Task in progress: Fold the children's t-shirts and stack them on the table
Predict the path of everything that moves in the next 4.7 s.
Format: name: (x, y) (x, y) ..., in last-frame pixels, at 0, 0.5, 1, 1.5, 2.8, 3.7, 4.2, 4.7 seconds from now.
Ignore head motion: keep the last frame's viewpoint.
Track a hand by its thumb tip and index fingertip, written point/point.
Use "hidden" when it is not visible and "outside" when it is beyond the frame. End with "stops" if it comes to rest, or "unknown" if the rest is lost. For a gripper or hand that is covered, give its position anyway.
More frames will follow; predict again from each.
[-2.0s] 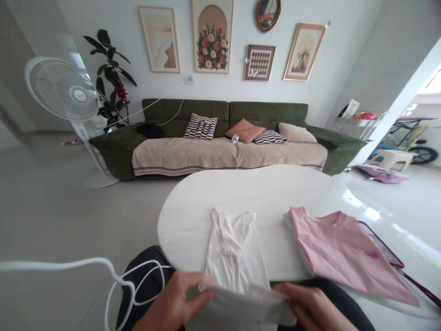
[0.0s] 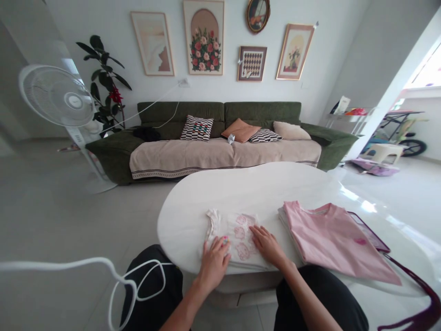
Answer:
white t-shirt with pink print: (236, 239) (222, 245) (236, 238) (328, 235) (324, 236) (321, 234) (320, 235) hidden
left hand: (224, 250)/(229, 239) (200, 239)/(197, 231) (226, 232)/(227, 223) (319, 249)/(304, 226) (232, 258)/(231, 257) (215, 256)/(218, 256) (204, 267)/(207, 268) (206, 264)/(209, 267)
right hand: (256, 237)/(251, 228) (252, 245)/(250, 243) (256, 227)/(251, 219) (359, 239)/(362, 231) (359, 250)/(362, 258) (332, 227)/(328, 231) (343, 235)/(343, 238) unknown

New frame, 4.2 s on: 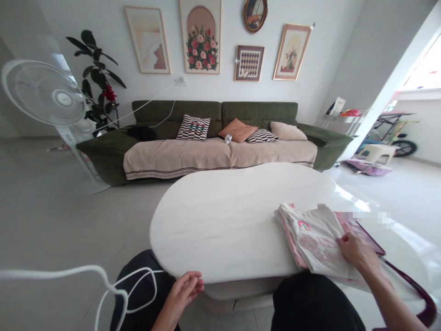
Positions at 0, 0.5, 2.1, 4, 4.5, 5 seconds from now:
white t-shirt with pink print: (318, 239) hidden (179, 225) hidden hidden hidden
white t-shirt with navy collar: hidden hidden hidden (322, 244) (324, 244) (260, 188)
left hand: (198, 275)/(202, 276) (200, 273)/(204, 275) (177, 212)/(177, 204) unknown

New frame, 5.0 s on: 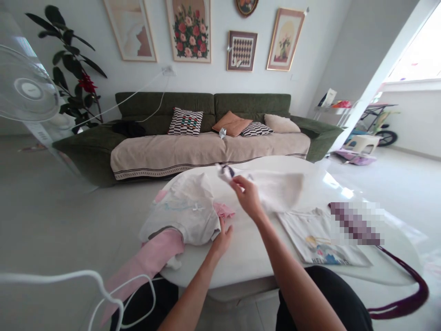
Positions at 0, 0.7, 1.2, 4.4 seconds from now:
white t-shirt with navy collar: (267, 187) (183, 210) (185, 205) (185, 205)
right hand: (238, 184)/(236, 186) (305, 233)/(309, 233) unknown

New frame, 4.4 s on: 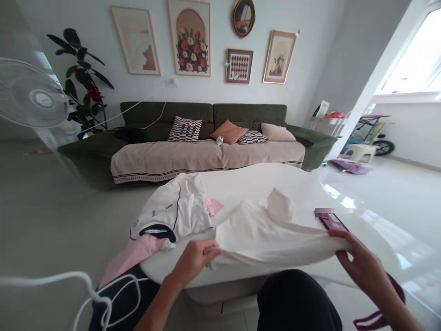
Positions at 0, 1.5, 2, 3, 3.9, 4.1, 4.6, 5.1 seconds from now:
white t-shirt with cartoon print: (272, 233) (272, 233) (266, 193) hidden (262, 228) stops
left hand: (220, 250)/(219, 254) (216, 154)/(216, 158) (222, 208)/(226, 204) (244, 240)/(243, 225) (244, 238)/(242, 223) (244, 240)/(242, 224) (246, 252)/(242, 232) unknown
right hand: (338, 248)/(330, 233) (331, 154)/(327, 160) (330, 227)/(325, 220) unknown

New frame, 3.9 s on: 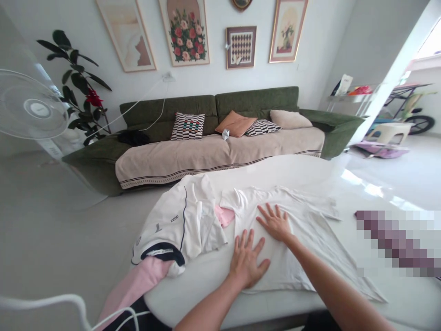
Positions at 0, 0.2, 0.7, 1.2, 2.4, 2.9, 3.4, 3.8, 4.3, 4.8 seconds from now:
left hand: (271, 261)/(266, 238) (272, 264)/(265, 240) (275, 281)/(266, 250) unknown
right hand: (258, 218)/(260, 207) (270, 224)/(273, 210) (325, 260)/(331, 243) (293, 247)/(297, 231) (279, 247)/(285, 227) (254, 280)/(255, 246) (262, 273)/(256, 247) (242, 291)/(240, 266) (258, 275)/(244, 272) (280, 275)/(267, 267)

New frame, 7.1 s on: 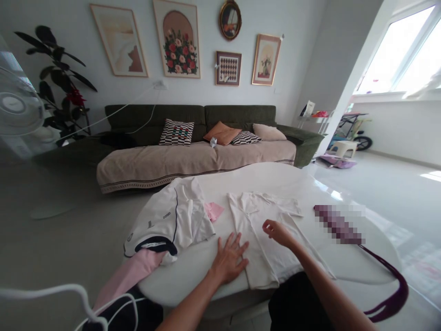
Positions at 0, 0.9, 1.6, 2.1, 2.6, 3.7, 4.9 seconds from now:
white t-shirt with cartoon print: (272, 235) (273, 234) (272, 231) (270, 231) hidden (262, 236) (256, 232)
right hand: (266, 230)/(263, 230) (244, 198)/(243, 195) (235, 204)/(240, 197) (282, 201)/(285, 201) unknown

